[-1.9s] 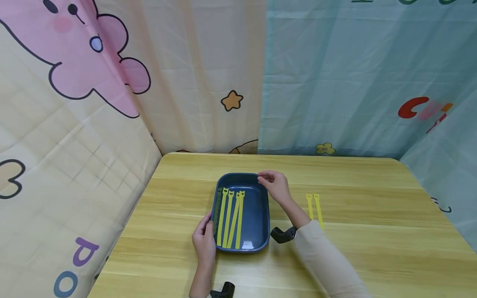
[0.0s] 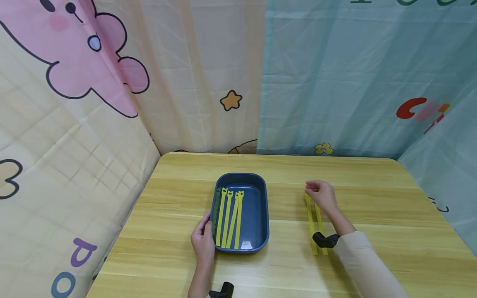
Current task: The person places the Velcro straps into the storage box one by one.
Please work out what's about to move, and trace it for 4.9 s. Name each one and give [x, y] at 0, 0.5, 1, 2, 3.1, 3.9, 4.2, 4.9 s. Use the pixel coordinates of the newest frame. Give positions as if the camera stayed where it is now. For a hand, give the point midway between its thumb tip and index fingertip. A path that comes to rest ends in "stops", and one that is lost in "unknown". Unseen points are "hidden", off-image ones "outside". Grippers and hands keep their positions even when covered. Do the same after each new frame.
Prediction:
right hand: [306, 187] [308, 193] [307, 195] [306, 197] [308, 193] [308, 188] [309, 187] [311, 184]

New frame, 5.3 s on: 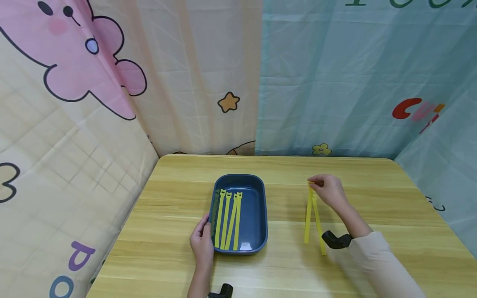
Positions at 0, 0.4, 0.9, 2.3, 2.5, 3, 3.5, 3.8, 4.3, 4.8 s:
yellow Velcro strap: [308, 213] [308, 213] [308, 210] [293, 189] [288, 184] [279, 183] [266, 198] [260, 208] [255, 222] [252, 225]
right hand: [309, 184] [309, 183] [308, 182] [296, 166] [292, 162] [284, 162] [271, 176] [263, 186] [257, 201] [254, 204]

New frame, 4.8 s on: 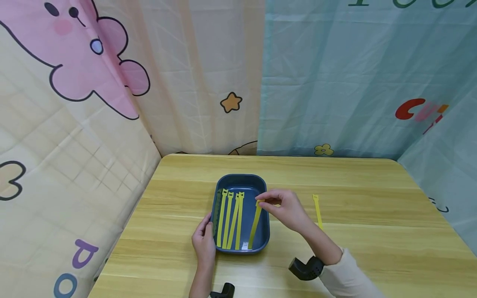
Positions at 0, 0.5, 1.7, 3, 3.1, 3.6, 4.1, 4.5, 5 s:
yellow Velcro strap: [254, 224] [254, 223] [252, 218] [249, 217] stops
right hand: [256, 203] [255, 201] [253, 192] [249, 188] stops

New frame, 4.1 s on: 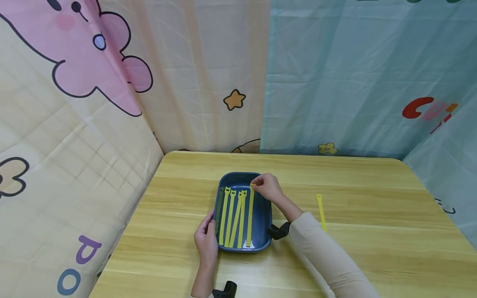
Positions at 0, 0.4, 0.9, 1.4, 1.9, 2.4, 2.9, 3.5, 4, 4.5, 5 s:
right hand: [250, 186] [250, 186] [252, 184] [253, 183] [267, 180] [280, 183] [295, 186] [319, 183] [320, 193] [318, 198] [317, 198]

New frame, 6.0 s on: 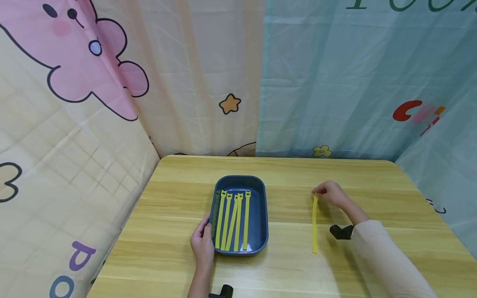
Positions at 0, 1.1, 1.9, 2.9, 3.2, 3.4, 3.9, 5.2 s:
yellow Velcro strap: [315, 223] [308, 216] [310, 214] hidden [288, 194] [285, 193] [283, 183] [260, 220]
right hand: [315, 195] [315, 185] [317, 180] [307, 174] [302, 170] [299, 168] [298, 162] [265, 199]

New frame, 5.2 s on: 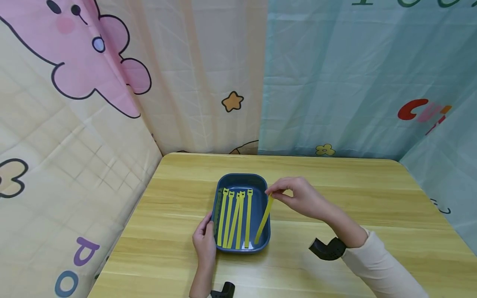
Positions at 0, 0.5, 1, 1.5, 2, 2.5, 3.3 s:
right hand: [268, 198] [265, 199] [262, 193] [257, 191] [256, 191] stops

